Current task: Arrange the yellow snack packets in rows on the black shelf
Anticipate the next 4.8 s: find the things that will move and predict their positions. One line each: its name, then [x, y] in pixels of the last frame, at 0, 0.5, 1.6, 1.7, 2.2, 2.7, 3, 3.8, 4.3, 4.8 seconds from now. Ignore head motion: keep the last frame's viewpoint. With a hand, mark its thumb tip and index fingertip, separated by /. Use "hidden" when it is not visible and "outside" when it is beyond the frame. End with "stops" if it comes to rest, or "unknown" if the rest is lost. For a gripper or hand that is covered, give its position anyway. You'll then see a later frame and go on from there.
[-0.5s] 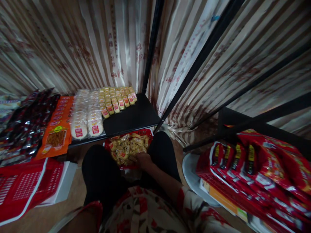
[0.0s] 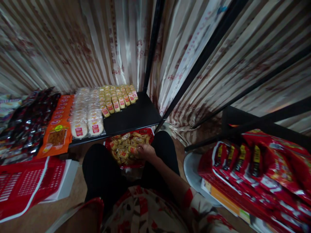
yellow snack packet: [135, 151] [136, 141] [140, 125] [142, 122] [144, 96] [142, 89] [138, 90] stops
right hand: [138, 148]/[137, 149] [141, 139]/[139, 139] [144, 125]/[141, 124] [144, 122]/[142, 121] [147, 97]/[146, 96] [144, 90]/[144, 89] [141, 90]/[141, 89] [142, 90]/[141, 90] [142, 102]/[141, 101] [135, 134]/[132, 134]

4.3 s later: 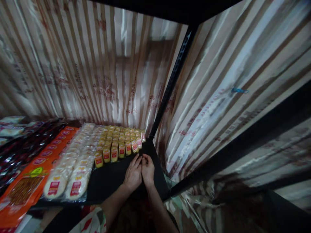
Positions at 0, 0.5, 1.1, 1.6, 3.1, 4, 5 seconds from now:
yellow snack packet: hidden hidden hidden hidden [120, 218] [147, 154] [144, 139]
left hand: [140, 169]/[144, 162] outside/[126, 223] [97, 208]/[99, 202] unknown
right hand: [144, 158]/[143, 155] [122, 218]/[118, 214] [121, 212]/[118, 202] unknown

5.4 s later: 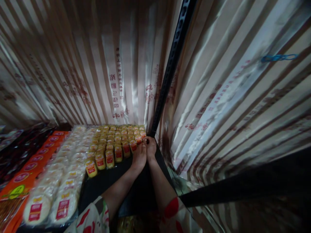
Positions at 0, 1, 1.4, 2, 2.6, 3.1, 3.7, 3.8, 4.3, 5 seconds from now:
yellow snack packet: hidden hidden hidden hidden hidden outside outside [132, 225] [147, 168] [148, 142]
left hand: [143, 146]/[146, 144] [138, 199]/[143, 188] outside outside/[96, 226] outside/[98, 229] outside outside/[124, 217] [127, 231]/[126, 207] [142, 181]/[143, 171] [148, 150]/[147, 146]
right hand: [145, 140]/[144, 140] [144, 185]/[140, 178] outside outside/[90, 231] unknown

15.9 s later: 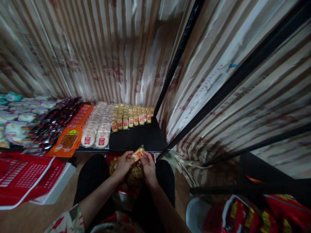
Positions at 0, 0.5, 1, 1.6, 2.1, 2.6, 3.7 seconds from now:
yellow snack packet: [138, 155] [142, 145] [155, 122] [156, 111] [155, 113] hidden [152, 114]
left hand: [133, 158]/[134, 153] [140, 143]/[143, 138] [152, 120]/[155, 116] [154, 111]/[157, 109] stops
right hand: [142, 157]/[142, 153] [147, 149]/[144, 143] [156, 126]/[159, 121] [156, 121]/[158, 115] [154, 122]/[154, 115] [153, 121]/[153, 115] [134, 166]/[131, 162]

